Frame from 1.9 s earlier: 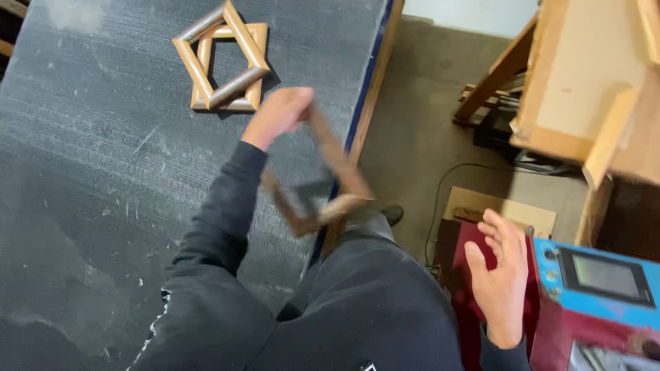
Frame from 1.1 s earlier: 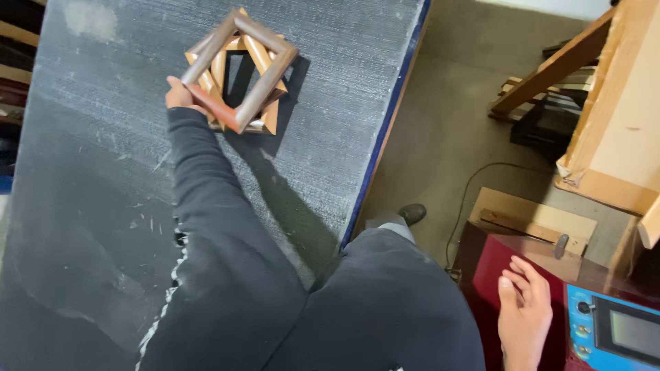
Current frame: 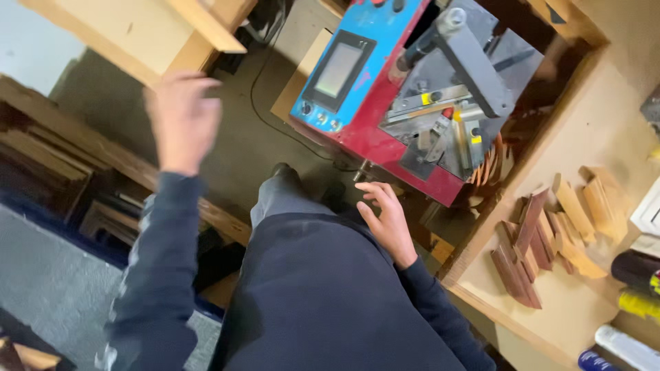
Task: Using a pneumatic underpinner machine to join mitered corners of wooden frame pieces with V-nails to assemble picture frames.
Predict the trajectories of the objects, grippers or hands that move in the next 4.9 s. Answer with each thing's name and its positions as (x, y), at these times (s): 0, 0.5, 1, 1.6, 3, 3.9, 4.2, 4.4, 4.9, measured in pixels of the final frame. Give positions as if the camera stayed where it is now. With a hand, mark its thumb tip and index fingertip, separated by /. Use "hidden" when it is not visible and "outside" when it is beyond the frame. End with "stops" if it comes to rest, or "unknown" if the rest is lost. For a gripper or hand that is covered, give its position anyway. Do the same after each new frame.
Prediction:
long light wood moulding piece: (204, 23) (188, 10) outside outside outside outside outside outside outside
left hand: (203, 103)/(213, 90) (217, 63)/(220, 38) (212, 50)/(211, 22) (206, 39)/(205, 12) (201, 35)/(196, 8) (197, 30)/(193, 4) (207, 38)/(203, 10) (211, 37)/(205, 12) (212, 44)/(207, 15)
right hand: (361, 205)/(357, 187) (352, 141)/(353, 127) (321, 69)/(329, 63) (346, 37)/(346, 5) (374, 22)/(377, 3) (355, 1)/outside (338, 45)/(334, 26) (329, 63)/(332, 46) (338, 76)/(329, 65)

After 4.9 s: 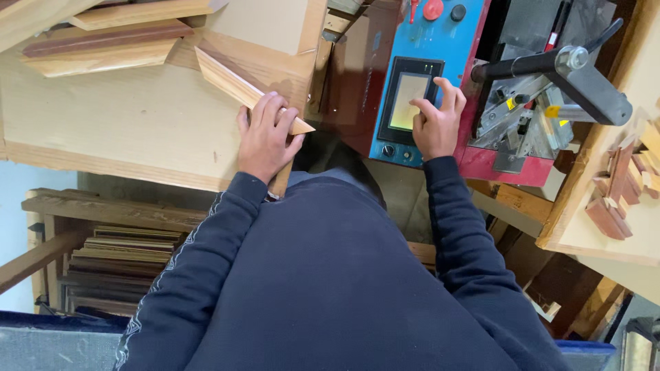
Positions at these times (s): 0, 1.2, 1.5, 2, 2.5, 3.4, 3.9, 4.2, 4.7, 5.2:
long light wood moulding piece: (251, 93) (250, 94) (251, 94) (251, 94) (251, 94) (252, 92) (255, 93) (255, 96) (257, 97) (257, 107)
left hand: (301, 134)/(294, 112) (301, 136)/(293, 114) (301, 136)/(294, 114) (301, 135)/(294, 113) (301, 136)/(294, 113) (302, 135)/(294, 113) (283, 131)/(294, 112) (283, 121)/(294, 103) (274, 123)/(278, 93) (282, 119)/(277, 93)
right hand: (425, 112)/(413, 105) (423, 122)/(411, 117) (422, 121)/(411, 117) (423, 123)/(410, 120) (423, 123)/(411, 122) (414, 125)/(400, 125) (417, 126)/(404, 123) (417, 124)/(406, 121) (423, 123)/(408, 115) (416, 123)/(409, 110)

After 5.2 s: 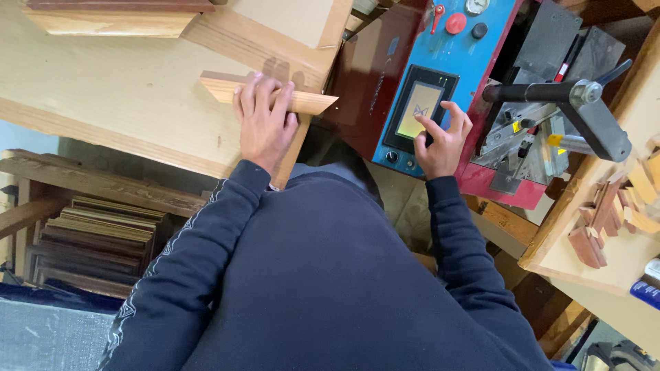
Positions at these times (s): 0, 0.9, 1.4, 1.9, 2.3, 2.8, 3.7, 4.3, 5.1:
long light wood moulding piece: (268, 95) (269, 94) (271, 93) (271, 93) (270, 94) (271, 92) (283, 92) (460, 176) (507, 165)
short reddish-brown moulding piece: (588, 247) (588, 247) (588, 247) (588, 247) (588, 247) (588, 247) (588, 247) (588, 247) (573, 248)
left hand: (291, 111)/(291, 84) (285, 111)/(291, 86) (286, 108)/(293, 86) (287, 106)/(294, 85) (286, 107)/(293, 85) (288, 107)/(295, 84) (267, 107)/(272, 82) (440, 186)/(450, 169) (485, 180)/(507, 172)
right hand: (423, 133)/(418, 119) (423, 133)/(419, 115) (424, 131)/(421, 111) (425, 131)/(423, 111) (408, 133)/(415, 104) (387, 148)/(392, 134) (417, 215)/(388, 189) (567, 258)/(580, 246) (579, 267)/(586, 245)

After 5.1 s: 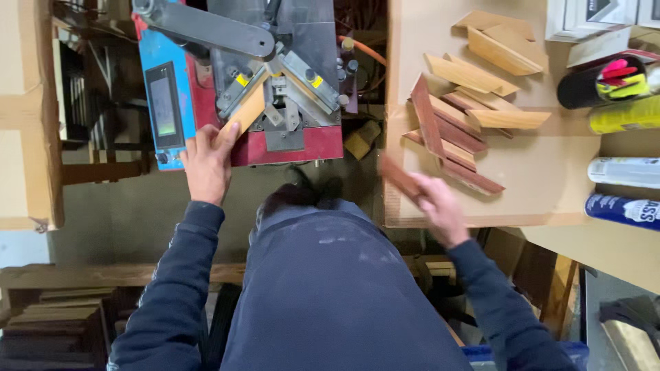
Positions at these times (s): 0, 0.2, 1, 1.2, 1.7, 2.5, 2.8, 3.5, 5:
long light wood moulding piece: (237, 122) (239, 116) (202, 104) (211, 99) (221, 92) (225, 87) (228, 87) (225, 87) (202, 120)
short reddish-brown moulding piece: (408, 183) (344, 157) (290, 98) (289, 93) (293, 94) (290, 92) (291, 93) (293, 94) (285, 94)
left hand: (228, 145)/(238, 128) (234, 148)/(239, 126) (233, 133)/(242, 115) (241, 134)/(239, 109) (253, 120)/(247, 91) (254, 117)/(248, 89) (254, 118)/(248, 89) (254, 115)/(248, 89) (244, 124)/(238, 98)
right hand: (423, 202)/(413, 173) (345, 184)/(349, 146) (309, 122)/(302, 92) (305, 117)/(300, 89) (306, 114)/(302, 89) (298, 106)/(299, 84) (299, 106)/(299, 84) (299, 106)/(298, 82) (314, 119)/(297, 88)

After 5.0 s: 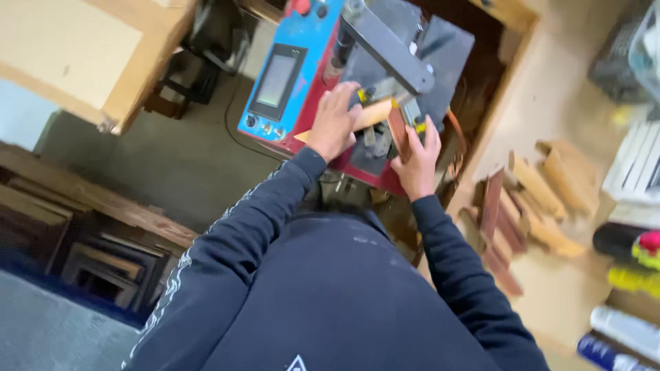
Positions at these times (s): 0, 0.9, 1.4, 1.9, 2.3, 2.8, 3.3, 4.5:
dark brown wooden picture frame: hidden (41, 19) (41, 19) (20, 75) outside outside hidden hidden
long light wood moulding piece: (351, 122) (267, 183) (23, 155) outside outside outside hidden hidden
short reddish-brown moulding piece: (399, 132) (313, 215) (48, 196) (48, 196) (48, 196) (48, 196) (48, 196) hidden
long light wood moulding piece: hidden hidden hidden hidden hidden outside outside (363, 148)
left hand: (343, 134)/(355, 113) (284, 195)/(305, 184) (100, 146)/(85, 138) (60, 95)/(48, 105) (67, 149)/(13, 113) outside unknown
right hand: (402, 162)/(407, 132) (330, 243)/(341, 210) (308, 209)/(307, 183) (319, 193)/(319, 170) (306, 193)/(304, 171) (171, 65)/(152, 37) outside (480, 234)/(510, 223)

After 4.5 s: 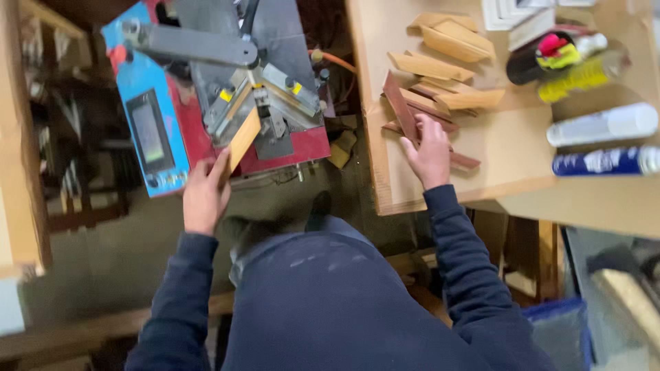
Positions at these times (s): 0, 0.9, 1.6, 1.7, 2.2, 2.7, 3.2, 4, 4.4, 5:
long light wood moulding piece: (236, 149) (223, 123) (222, 115) (221, 111) (221, 106) (222, 102) (221, 106) (220, 108) (214, 122) (216, 122)
short reddish-brown moulding piece: (402, 109) (283, 107) (275, 102) (274, 102) (274, 102) (273, 102) (276, 104) (274, 104) (277, 109) (274, 99)
left hand: (224, 181)/(226, 152) (226, 149)/(231, 130) (237, 141)/(232, 104) (237, 141)/(232, 104) (238, 136)/(233, 103) (238, 136)/(233, 103) (239, 137)/(232, 105) (240, 135)/(230, 107) (236, 204)/(272, 182) (265, 246)/(275, 238)
right hand: (402, 142)/(416, 116) (306, 127)/(290, 108) (282, 117)/(274, 91) (281, 116)/(274, 91) (278, 113)/(273, 89) (277, 112)/(272, 89) (277, 113)/(273, 90) (272, 110)/(271, 88) (274, 112)/(273, 91) (284, 115)/(275, 90)

